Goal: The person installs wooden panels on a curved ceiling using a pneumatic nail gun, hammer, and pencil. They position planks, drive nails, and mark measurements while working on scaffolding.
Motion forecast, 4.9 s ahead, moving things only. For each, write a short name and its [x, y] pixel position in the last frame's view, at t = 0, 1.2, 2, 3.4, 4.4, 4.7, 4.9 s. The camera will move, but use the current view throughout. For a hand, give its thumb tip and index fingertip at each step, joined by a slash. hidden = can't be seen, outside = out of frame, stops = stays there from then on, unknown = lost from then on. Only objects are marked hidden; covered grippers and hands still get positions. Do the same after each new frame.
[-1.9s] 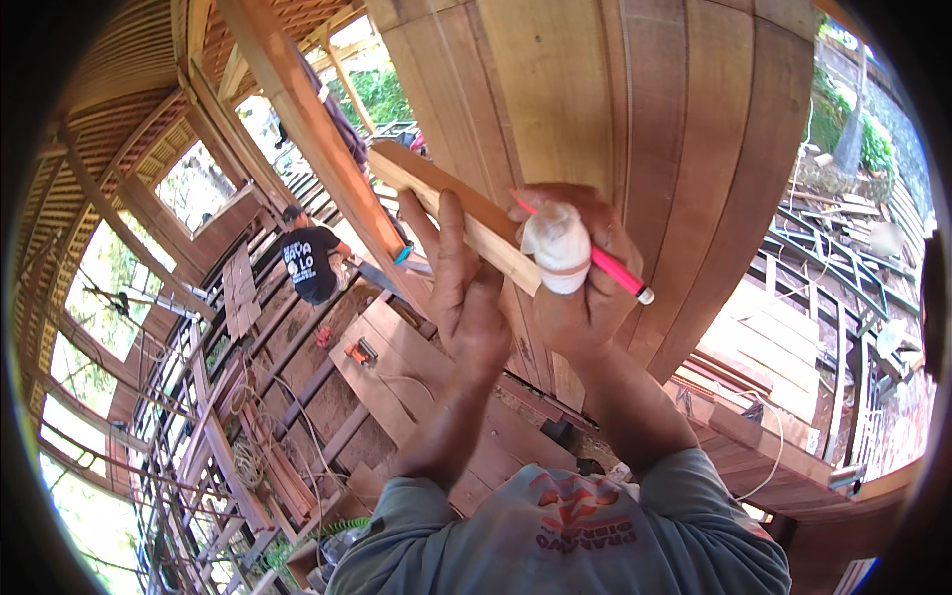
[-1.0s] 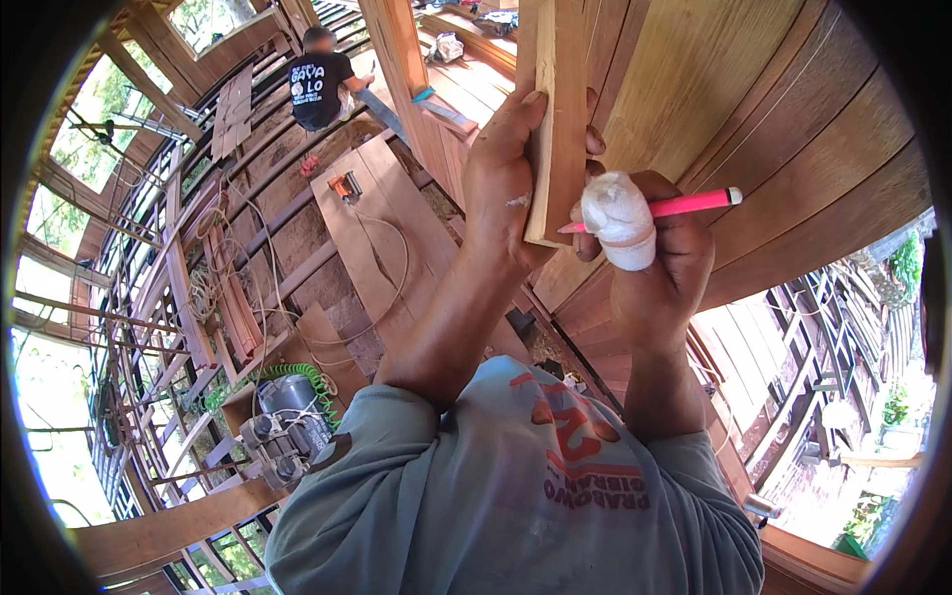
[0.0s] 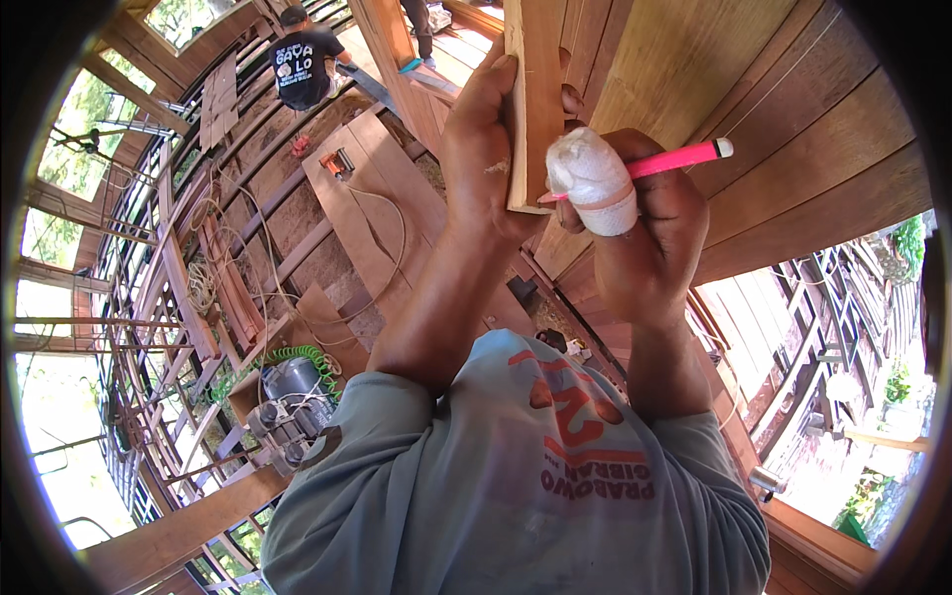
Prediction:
red carpenter pencil: [640, 168] [670, 166] hidden hidden hidden hidden hidden
left hand: [499, 67]/[543, 53] [488, 46]/[525, 26] unknown
right hand: [583, 177]/[561, 160] [631, 155]/[613, 111] unknown

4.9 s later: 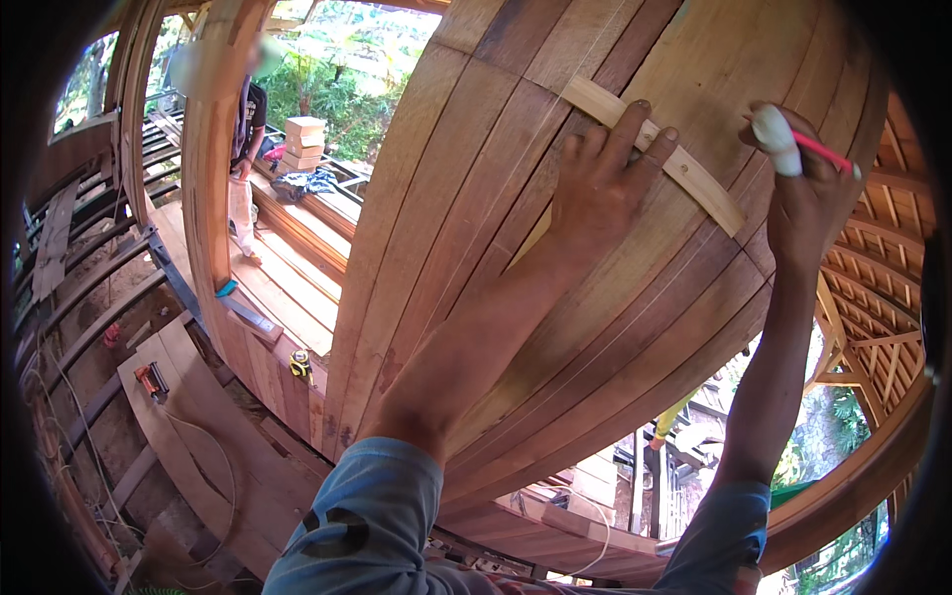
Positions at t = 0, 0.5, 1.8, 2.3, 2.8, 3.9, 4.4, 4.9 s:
red carpenter pencil: [811, 146] [686, 49] hidden hidden hidden [754, 166] [755, 166] [708, 83]
right hand: [771, 127]/[766, 101] [653, 51]/[645, 48] unknown

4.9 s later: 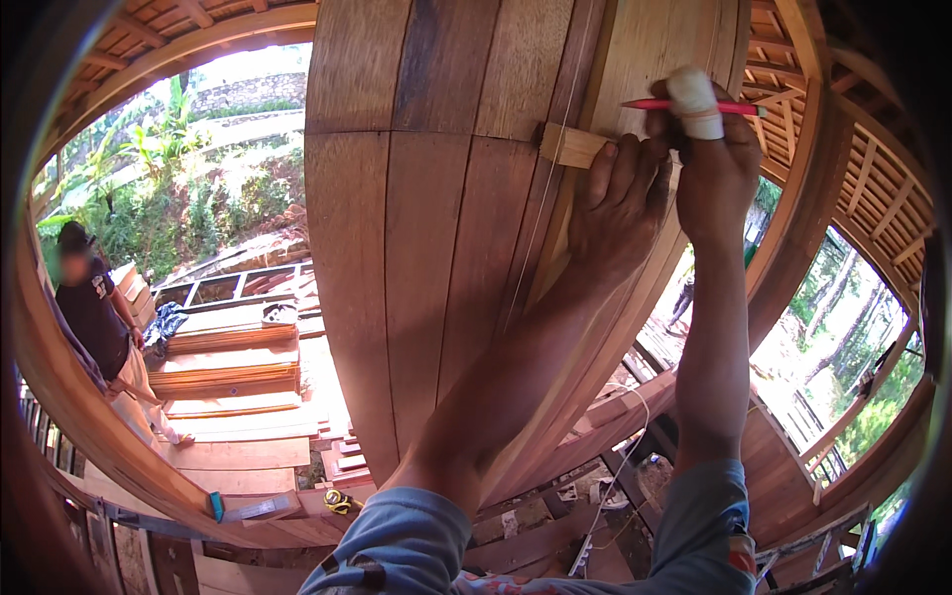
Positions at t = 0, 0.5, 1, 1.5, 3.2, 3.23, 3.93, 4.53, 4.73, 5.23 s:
short light wooden strip: [586, 150] [581, 140] [600, 150] [600, 152] [637, 184] [642, 191] [708, 376] [410, 502] [346, 548] [321, 563]
red carpenter pencil: [695, 106] [656, 135] [649, 82] [637, 89] [785, 275] [783, 284] [777, 361] [551, 543] [428, 585] [397, 581]
left hand: [653, 190]/[653, 160] [669, 187]/[670, 161] [670, 198]/[670, 158] [664, 196]/[673, 161] [674, 226]/[680, 196] [677, 234]/[683, 204] [691, 455]/[712, 406] [410, 556]/[405, 502] [361, 580]/[355, 536] [326, 573]/[330, 554]
right hand: [680, 91]/[657, 86] [614, 116]/[618, 120] [617, 61]/[617, 91] [605, 71]/[601, 87] [793, 244]/[786, 217] [792, 257]/[786, 231] [779, 321]/[765, 310] [671, 369]/[607, 324] outside/[406, 586] outside

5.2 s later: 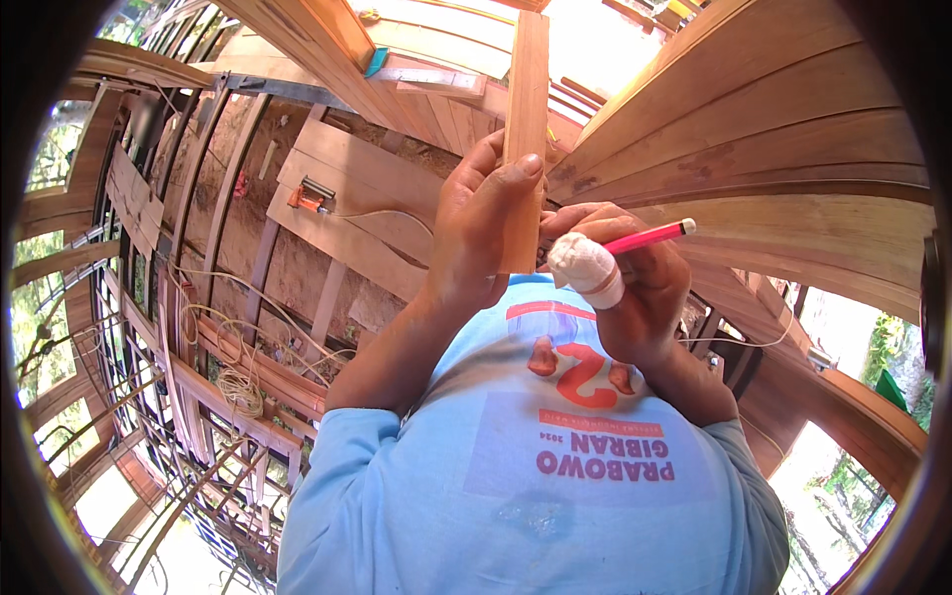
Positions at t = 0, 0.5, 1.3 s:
short light wooden strip: [525, 141] [527, 121] [523, 119]
red carpenter pencil: [622, 244] [615, 212] [606, 201]
left hand: [529, 157]/[542, 140] [529, 134]/[545, 129] [543, 171]/[535, 123]
right hand: [573, 260]/[564, 253] [569, 228]/[562, 211] [558, 214]/[558, 199]

